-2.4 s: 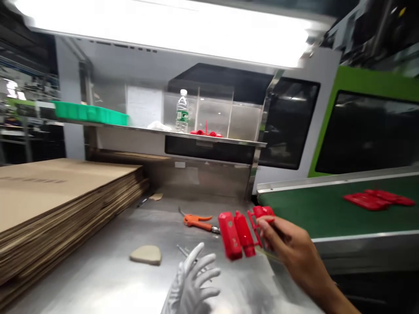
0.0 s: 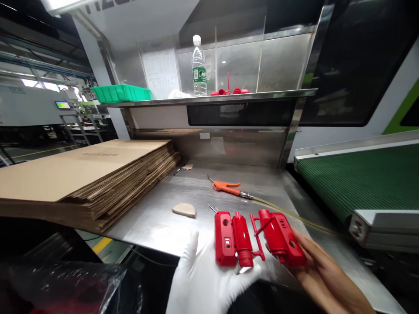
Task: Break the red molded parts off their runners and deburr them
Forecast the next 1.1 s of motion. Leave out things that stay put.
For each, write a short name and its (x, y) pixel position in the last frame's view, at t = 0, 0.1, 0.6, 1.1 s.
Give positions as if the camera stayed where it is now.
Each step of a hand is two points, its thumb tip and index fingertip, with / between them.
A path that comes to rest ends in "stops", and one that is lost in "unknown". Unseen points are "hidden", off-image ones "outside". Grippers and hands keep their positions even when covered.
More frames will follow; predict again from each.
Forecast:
red molded plastic housing: (233, 239) (233, 239) (220, 278) (199, 280)
red molded plastic housing: (281, 237) (282, 238) (283, 266) (265, 279)
thin red plastic runner: (257, 236) (258, 237) (250, 274) (230, 281)
left hand: (207, 235)/(238, 223) (208, 233)/(240, 224) (207, 233)/(220, 228) (193, 241)/(204, 227)
right hand: (296, 236)/(284, 225) (296, 237)/(285, 225) (287, 274)/(285, 267) (272, 283)/(268, 274)

